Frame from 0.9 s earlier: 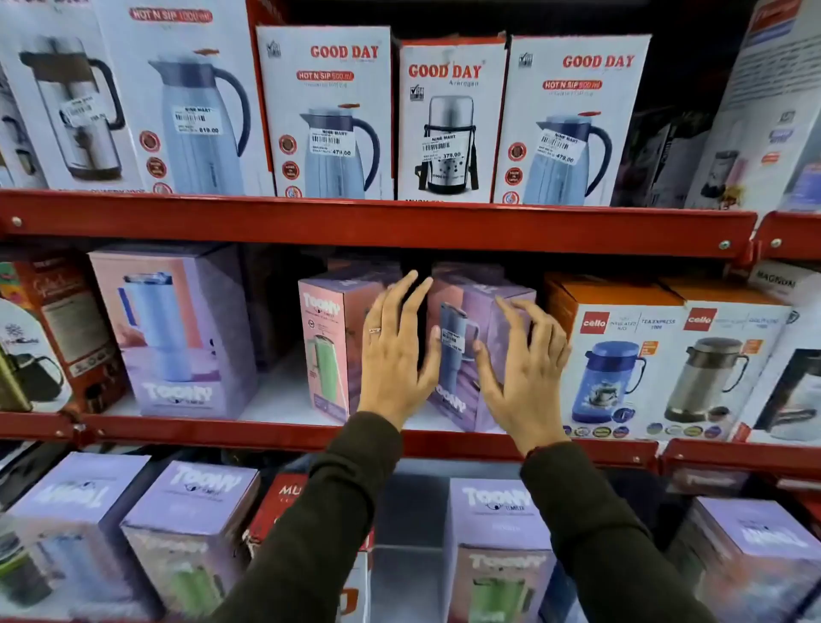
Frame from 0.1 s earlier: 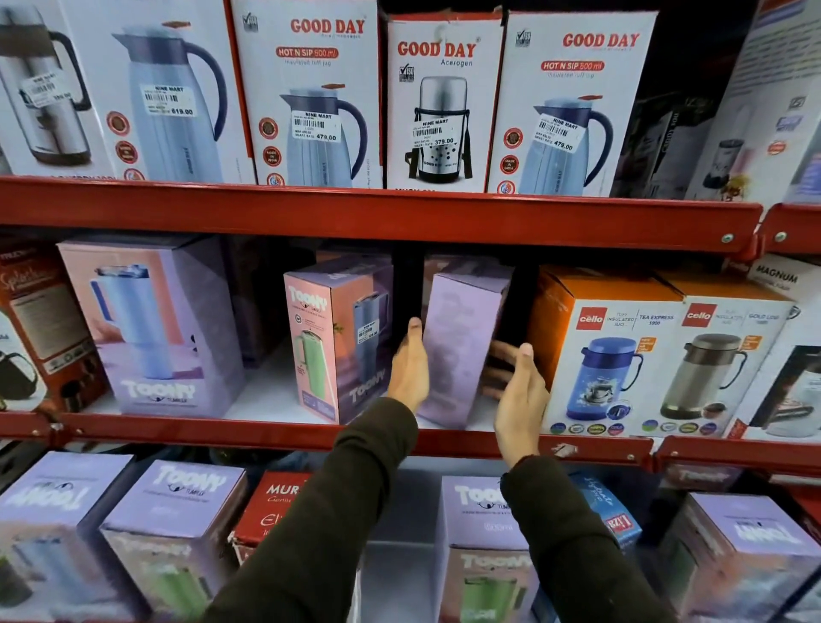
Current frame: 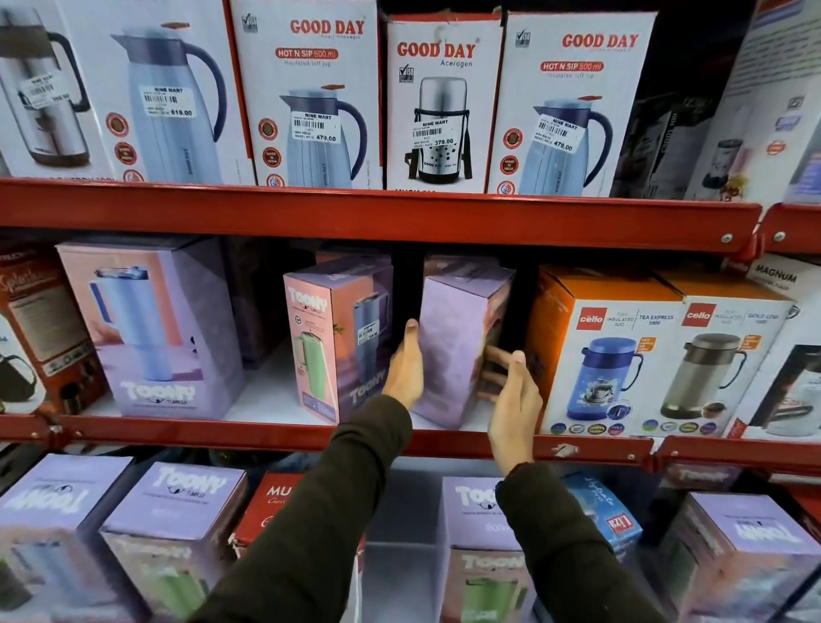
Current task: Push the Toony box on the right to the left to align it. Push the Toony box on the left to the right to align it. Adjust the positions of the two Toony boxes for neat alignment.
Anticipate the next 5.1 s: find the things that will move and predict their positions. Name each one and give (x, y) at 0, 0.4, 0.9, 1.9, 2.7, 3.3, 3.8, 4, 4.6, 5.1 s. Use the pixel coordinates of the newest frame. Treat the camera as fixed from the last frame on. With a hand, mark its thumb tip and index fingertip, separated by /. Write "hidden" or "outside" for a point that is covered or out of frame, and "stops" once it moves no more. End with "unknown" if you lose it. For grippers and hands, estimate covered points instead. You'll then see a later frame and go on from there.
left hand: (414, 320)/(407, 325) (421, 354)/(415, 334) (402, 333)/(403, 329) (267, 318)/(307, 320) (273, 295)/(297, 312) (255, 325)/(288, 323) (247, 353)/(282, 344) (248, 360)/(283, 348) (270, 370)/(275, 343) (424, 369)/(411, 352)
right hand: (516, 354)/(485, 351) (524, 318)/(519, 321) (528, 344)/(507, 341) (365, 349)/(370, 334) (353, 363)/(366, 339) (384, 338)/(394, 324) (383, 366)/(384, 350) (389, 370)/(387, 349) (443, 370)/(436, 349) (515, 349)/(502, 356)

